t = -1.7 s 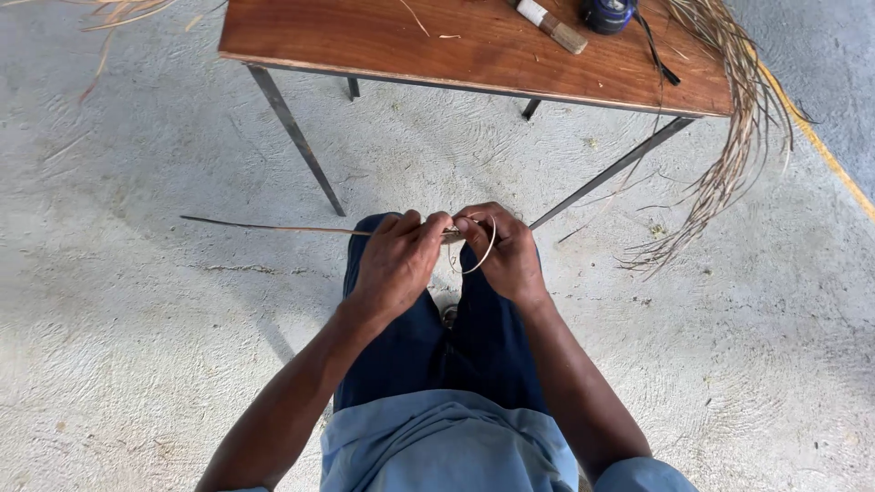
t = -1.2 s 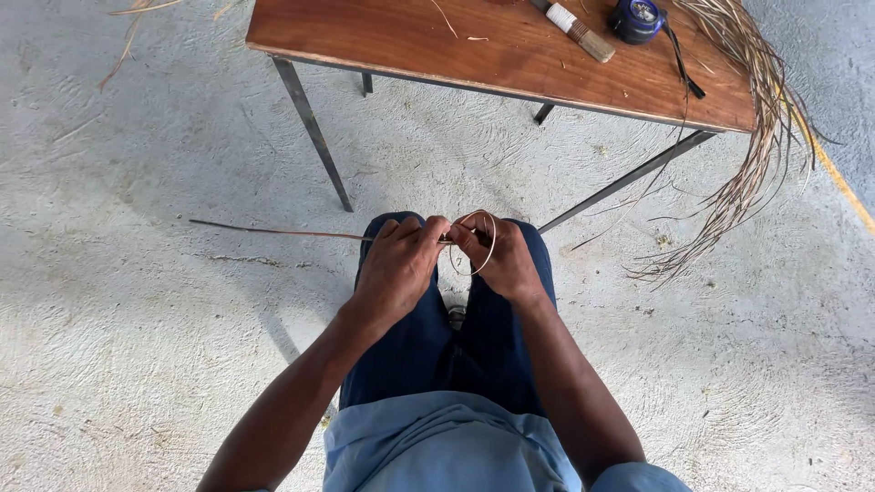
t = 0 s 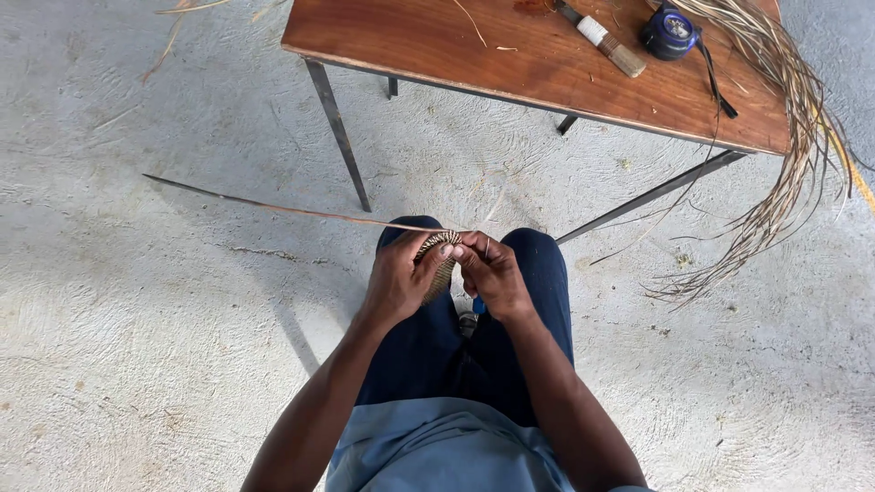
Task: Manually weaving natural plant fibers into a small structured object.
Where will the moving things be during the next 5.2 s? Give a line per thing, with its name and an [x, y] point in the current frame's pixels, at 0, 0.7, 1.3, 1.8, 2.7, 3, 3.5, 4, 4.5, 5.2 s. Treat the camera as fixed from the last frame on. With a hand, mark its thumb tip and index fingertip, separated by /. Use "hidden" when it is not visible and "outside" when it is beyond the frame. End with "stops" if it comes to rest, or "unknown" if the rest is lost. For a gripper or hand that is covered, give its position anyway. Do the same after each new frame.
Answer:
small woven fiber disc with trailing strands: [439, 257] [414, 234] [415, 239] [424, 243] [420, 237] [420, 236] [418, 236] [424, 233] stops
awl with blue handle: [477, 299] [442, 309] [438, 268] [450, 289] [443, 266] [438, 269] [441, 267] [440, 255] [449, 267] [444, 256]
left hand: [450, 246]/[444, 235] [416, 237]/[419, 218] [416, 245]/[418, 223] [424, 259]/[422, 226] [422, 248]/[421, 221] [421, 248]/[418, 221] [420, 244]/[423, 217] [423, 243]/[427, 216] [429, 245]/[431, 216] [428, 238]/[430, 208]
right hand: [454, 248]/[449, 247] [440, 318]/[437, 282] [438, 265]/[428, 248] [454, 262]/[436, 253] [444, 270]/[430, 242] [434, 275]/[428, 247] [438, 272]/[427, 241] [440, 260]/[428, 234] [435, 267]/[435, 240] [441, 259]/[431, 236]

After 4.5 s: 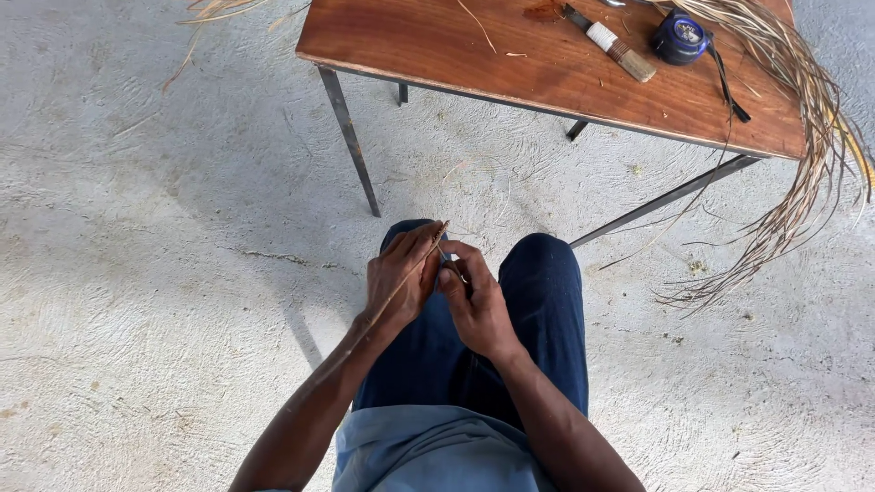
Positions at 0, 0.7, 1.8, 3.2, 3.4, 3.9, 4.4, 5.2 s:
small woven fiber disc with trailing strands: [435, 241] [434, 237] [441, 233] [435, 255] [440, 257] [422, 261] [420, 263] [427, 258]
left hand: [437, 251]/[439, 222] [436, 244]/[439, 214] [439, 244]/[442, 216] [425, 268]/[425, 249] [417, 254]/[420, 249] [418, 257]/[402, 243] [410, 255]/[417, 245] [422, 247]/[425, 240]
right hand: [442, 273]/[443, 246] [449, 265]/[439, 242] [445, 273]/[451, 241] [438, 256]/[445, 247] [433, 263]/[439, 251] stops

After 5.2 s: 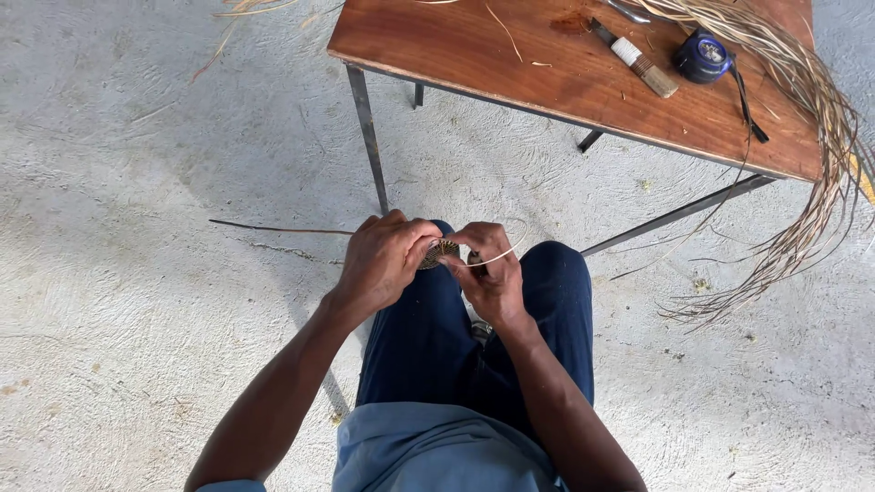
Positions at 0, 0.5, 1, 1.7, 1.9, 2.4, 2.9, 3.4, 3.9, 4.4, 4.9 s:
awl with blue handle: [476, 262] [565, 241] [500, 244] [494, 246] [487, 246] [479, 250] [491, 253] [487, 227] [492, 272] [586, 308] [502, 242]
left hand: [433, 242]/[436, 235] [436, 242]/[436, 237] [439, 249]/[436, 239] [443, 255]/[440, 243] [440, 257]/[438, 250] [435, 260]/[432, 249] [440, 248]/[438, 243] [425, 239]/[440, 223] [428, 239]/[442, 220] [440, 244]/[449, 230] [440, 251]/[444, 231]
right hand: [442, 258]/[452, 238] [532, 216]/[541, 214] [470, 229]/[470, 220] [462, 233]/[463, 229] [456, 242]/[453, 242] [446, 242]/[444, 253] [461, 236]/[467, 233] [464, 210]/[466, 200] [459, 252]/[458, 248] [555, 273]/[558, 268] [469, 228]/[466, 221]

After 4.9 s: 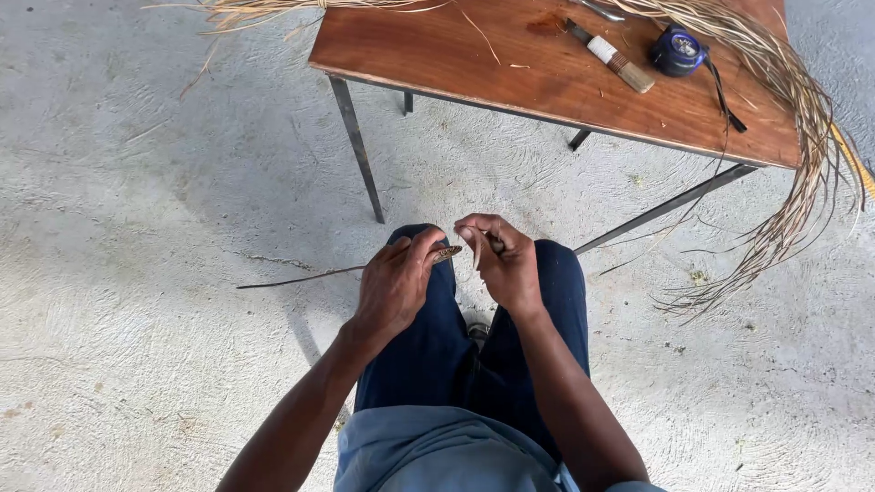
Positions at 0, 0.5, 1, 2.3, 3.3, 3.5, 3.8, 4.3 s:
awl with blue handle: [496, 245] [494, 245] [491, 242] [486, 241] [564, 301] [543, 258] [509, 243] [499, 246]
left hand: [435, 256]/[439, 237] [439, 258]/[438, 245] [441, 257]/[438, 246] [425, 240]/[441, 225] [444, 252]/[455, 236] [448, 252]/[449, 239] [446, 249]/[446, 241] [450, 257]/[448, 246]
right hand: [464, 232]/[460, 226] [460, 232]/[459, 226] [458, 238]/[452, 236] [459, 226]/[460, 215] [534, 270]/[537, 265] [514, 229]/[512, 213] [475, 231]/[475, 222] [468, 240]/[467, 235]

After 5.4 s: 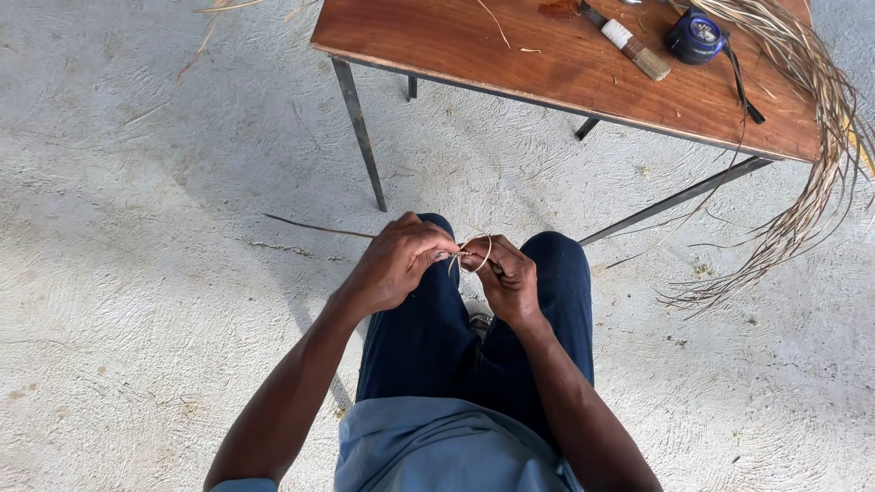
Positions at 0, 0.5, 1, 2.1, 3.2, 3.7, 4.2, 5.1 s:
small woven fiber disc with trailing strands: [443, 254] [436, 249] [444, 243] [437, 236] [453, 243] stops
awl with blue handle: [496, 269] [481, 257] [484, 251] [483, 248] [494, 254] [509, 238] [511, 237] [496, 248]
left hand: [444, 252]/[453, 251] [430, 240]/[440, 237] [438, 238]/[440, 236] [430, 231]/[444, 216] [441, 233]/[446, 228] [451, 243]/[453, 238] [451, 246]/[453, 229] [450, 239]/[456, 227]
right hand: [465, 257]/[462, 250] [455, 249]/[451, 242] [461, 236]/[464, 231] [451, 230]/[450, 222] [470, 239]/[463, 222] [481, 217]/[481, 203] [480, 217]/[480, 213] [469, 240]/[463, 233]

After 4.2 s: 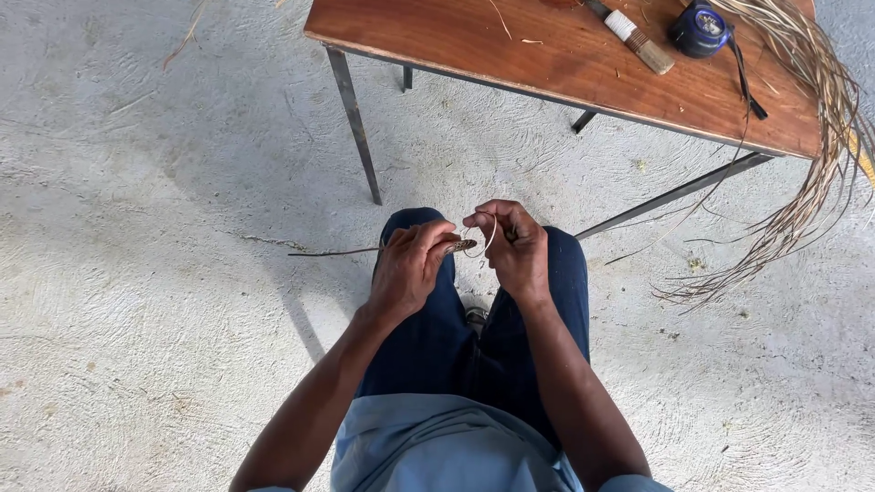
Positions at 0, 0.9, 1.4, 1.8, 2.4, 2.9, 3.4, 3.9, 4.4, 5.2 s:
small woven fiber disc with trailing strands: [457, 246] [454, 246] [423, 251] [426, 250] stops
awl with blue handle: [510, 235] [495, 246] [462, 254] [466, 254] [473, 249] [471, 251] [470, 258] [502, 253] [477, 241] [468, 243]
left hand: [450, 245]/[451, 227] [448, 237]/[455, 225] [418, 237]/[424, 237] [416, 239]/[424, 237] [423, 244]/[427, 240] [418, 244]/[436, 235] [418, 244]/[436, 232] [423, 244]/[428, 239] [426, 247]/[428, 240] [426, 251]/[426, 245]
right hand: [479, 215]/[478, 211] [467, 238]/[462, 231] [436, 248]/[436, 241] [440, 248]/[439, 243] [451, 240]/[458, 236] [439, 223]/[440, 222] [446, 246]/[445, 239] [483, 216]/[487, 210] [450, 225]/[449, 224] [442, 234]/[438, 241]

